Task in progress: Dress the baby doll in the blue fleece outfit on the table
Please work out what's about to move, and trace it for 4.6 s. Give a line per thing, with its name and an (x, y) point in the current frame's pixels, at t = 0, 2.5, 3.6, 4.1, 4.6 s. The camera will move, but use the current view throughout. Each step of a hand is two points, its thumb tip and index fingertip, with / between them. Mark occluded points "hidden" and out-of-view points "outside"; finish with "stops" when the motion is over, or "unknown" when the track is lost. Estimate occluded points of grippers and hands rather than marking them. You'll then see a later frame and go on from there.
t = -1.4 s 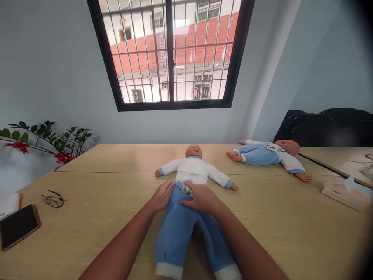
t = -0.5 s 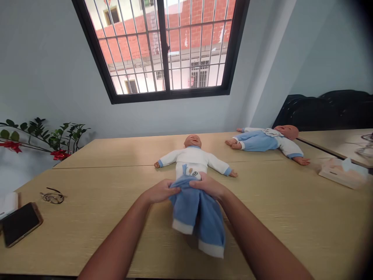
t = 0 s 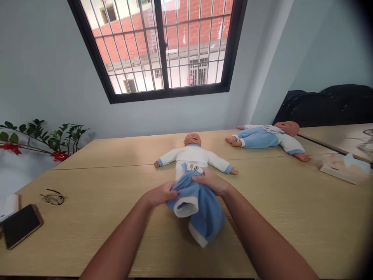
blue fleece overalls: (197, 201) (216, 230) (188, 204) (185, 198) hidden
left hand: (178, 192)/(190, 190) (203, 242)/(215, 219) (180, 182)/(182, 171) (174, 172)/(171, 172) (169, 174)/(169, 163)
right hand: (190, 177)/(185, 172) (177, 171)/(180, 172) (184, 165)/(181, 170) (184, 167)/(179, 172) unknown

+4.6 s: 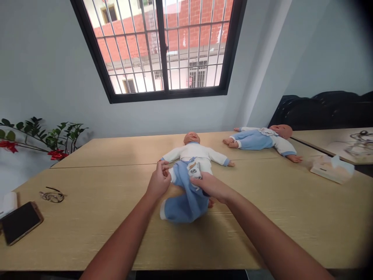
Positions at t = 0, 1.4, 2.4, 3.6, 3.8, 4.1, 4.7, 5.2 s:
baby doll in white top: (194, 161) (201, 177) (204, 173) stops
left hand: (168, 174)/(168, 163) (176, 231)/(171, 220) (191, 155)/(190, 158) (193, 156)/(195, 156) (203, 175)/(207, 167) (200, 162)/(202, 160) (202, 167)/(203, 164) (205, 176)/(209, 170)

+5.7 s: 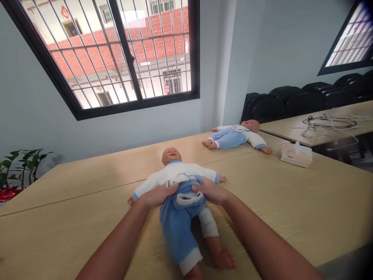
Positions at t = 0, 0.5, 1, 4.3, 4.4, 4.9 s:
blue fleece overalls: (181, 212) (181, 217) (180, 208) (190, 223) (190, 225) (189, 228)
left hand: (176, 179)/(186, 178) (189, 199)/(194, 189) (184, 198)/(191, 187) (189, 202)/(193, 202) (188, 204)/(195, 208) (191, 220)/(196, 204)
right hand: (192, 186)/(181, 179) (181, 191)/(183, 189) (184, 192)/(182, 187) (199, 193)/(197, 181) (199, 193)/(198, 182) (198, 194)/(193, 191)

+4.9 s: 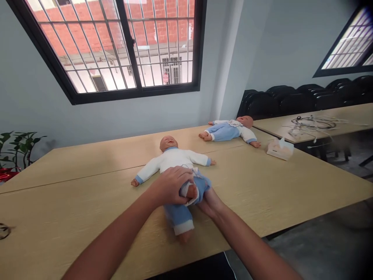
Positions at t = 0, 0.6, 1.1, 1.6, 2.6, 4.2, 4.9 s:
blue fleece overalls: (185, 202) (183, 200) (187, 182) (189, 191) (182, 186) (185, 190) (161, 195)
baby doll in white top: (178, 170) (178, 172) (180, 170) (181, 172) (179, 173) (180, 177) (166, 178)
left hand: (187, 196)/(192, 184) (186, 187)/(189, 173) (200, 204)/(205, 192) (189, 180)/(187, 172) (161, 172)/(161, 175) (169, 188)/(159, 178) (170, 238)/(162, 223)
right hand: (194, 176)/(189, 174) (201, 168)/(196, 167) (201, 161)/(201, 162) (215, 201)/(210, 187) (206, 231)/(207, 223) (174, 263)/(171, 250) (178, 194)/(178, 190)

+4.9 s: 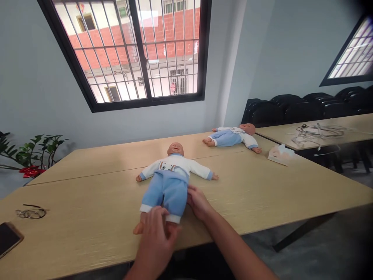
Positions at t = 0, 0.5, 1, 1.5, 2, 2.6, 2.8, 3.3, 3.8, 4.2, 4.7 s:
blue fleece overalls: (168, 187) (167, 186) (163, 188) (170, 187) (166, 193) (179, 186) (179, 186) (183, 186) (177, 185) stops
baby doll in white top: (172, 177) (171, 176) (169, 179) (174, 179) (174, 182) (183, 178) stops
left hand: (175, 223)/(168, 211) (157, 227)/(156, 215) (135, 220)/(137, 215) (131, 224)/(133, 219) (171, 246)/(172, 232) (204, 237)/(198, 224) (167, 183)/(167, 182) (172, 172)/(170, 172) (166, 170)/(165, 170) (167, 174)/(165, 177) (167, 174)/(167, 174)
right hand: (182, 188)/(182, 186) (189, 178)/(188, 179) (186, 178)/(188, 186) (193, 171)/(193, 174) (173, 186)/(173, 174) (187, 192)/(172, 185) (193, 191)/(176, 185) (169, 162)/(164, 163) (173, 169)/(172, 168) (173, 175)/(169, 165) (160, 168)/(152, 167)

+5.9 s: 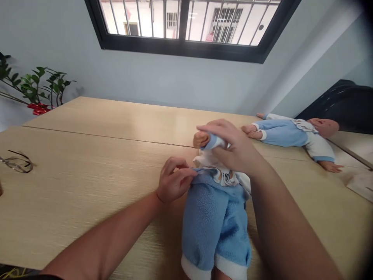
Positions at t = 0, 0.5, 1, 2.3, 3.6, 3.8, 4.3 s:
blue fleece overalls: (217, 210) (214, 220) (211, 222) (211, 213) (212, 197) (211, 198) (217, 199)
baby doll in white top: (219, 190) (216, 193) (210, 192) (215, 183) (214, 176) (210, 176) (205, 178)
left hand: (191, 171)/(195, 175) (187, 164)/(181, 166) (184, 159)/(177, 161) (196, 174)/(193, 163) (164, 147)/(166, 152) (159, 147)/(163, 153) (161, 153)/(163, 157)
right hand: (215, 146)/(197, 129) (209, 170)/(190, 176) (184, 155)/(187, 161) (189, 150)/(194, 156) (219, 144)/(224, 150) (235, 166)/(235, 172) (251, 173)/(254, 177)

